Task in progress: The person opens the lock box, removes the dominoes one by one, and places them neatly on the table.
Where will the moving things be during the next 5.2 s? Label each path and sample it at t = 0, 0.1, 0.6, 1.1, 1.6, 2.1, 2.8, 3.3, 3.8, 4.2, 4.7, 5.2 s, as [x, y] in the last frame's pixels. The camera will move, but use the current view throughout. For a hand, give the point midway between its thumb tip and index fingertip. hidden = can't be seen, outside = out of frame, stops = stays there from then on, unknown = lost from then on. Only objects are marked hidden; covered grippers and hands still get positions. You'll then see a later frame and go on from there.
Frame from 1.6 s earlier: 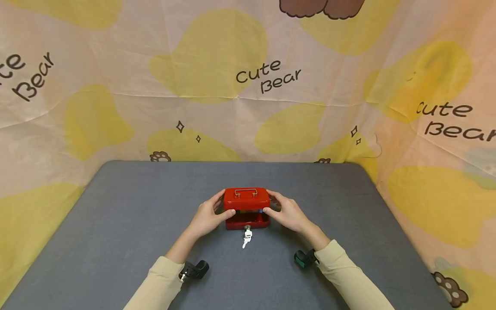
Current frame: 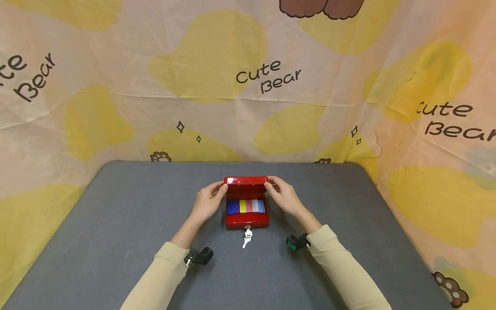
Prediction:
left hand: [223, 184] [223, 183] [222, 181] [222, 180] [222, 179] [222, 179] [221, 191] [224, 201] [226, 209] stops

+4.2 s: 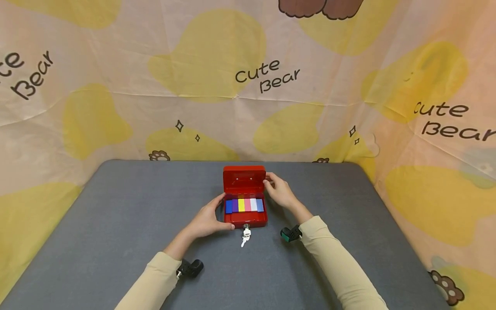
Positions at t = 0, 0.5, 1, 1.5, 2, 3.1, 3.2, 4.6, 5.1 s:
right hand: [260, 179] [260, 179] [260, 179] [264, 183] [263, 190] [238, 197] [237, 198] [225, 205] [224, 206]

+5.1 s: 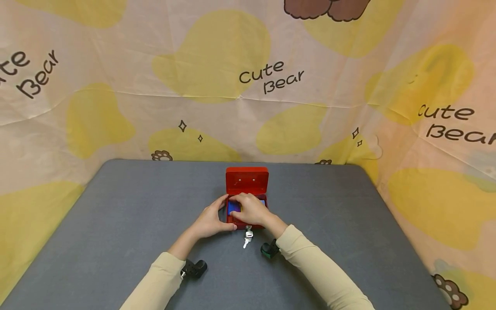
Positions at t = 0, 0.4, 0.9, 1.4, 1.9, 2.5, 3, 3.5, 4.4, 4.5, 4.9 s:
dark blue domino: [232, 207] [232, 208] [231, 209] [232, 210] [232, 210] [232, 210] [232, 210] [238, 207] [259, 199] [261, 199] [268, 199]
right hand: [227, 207] [227, 207] [226, 210] [226, 212] [227, 212] [227, 211] [228, 211] [234, 208] [254, 201] [256, 200] [264, 201]

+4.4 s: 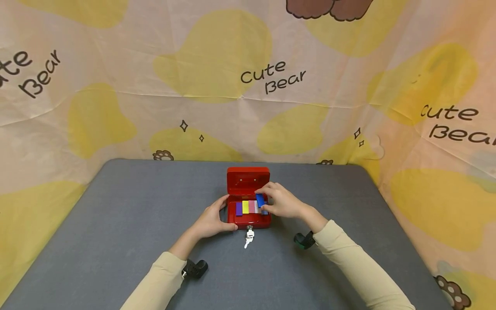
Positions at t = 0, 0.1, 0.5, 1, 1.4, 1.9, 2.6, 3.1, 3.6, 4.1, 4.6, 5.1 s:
dark blue domino: [260, 200] [263, 200] [270, 200] [275, 202] [278, 205] stops
right hand: [255, 201] [258, 201] [265, 202] [271, 203] [273, 204] [274, 205] [274, 205] [274, 203] [272, 199] [264, 199] [255, 200] [245, 201]

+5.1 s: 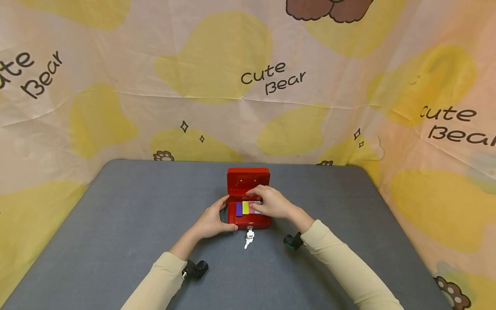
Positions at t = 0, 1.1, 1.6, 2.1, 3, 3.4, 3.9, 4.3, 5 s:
purple domino: [239, 209] [239, 209] [239, 209] [240, 209] [240, 210] [239, 210] [239, 209] [242, 207] [256, 203]
right hand: [246, 201] [236, 207] [235, 208] [234, 210] [234, 211] [234, 212] [233, 211] [237, 209] [250, 204]

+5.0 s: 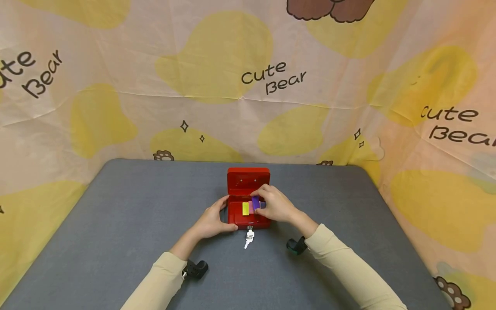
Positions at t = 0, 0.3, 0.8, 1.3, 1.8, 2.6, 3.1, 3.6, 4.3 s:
purple domino: [256, 203] [263, 202] [273, 202] [283, 202] [286, 204] stops
right hand: [250, 204] [257, 203] [268, 203] [277, 203] [280, 205] [280, 206] [280, 206] [280, 205] [276, 196]

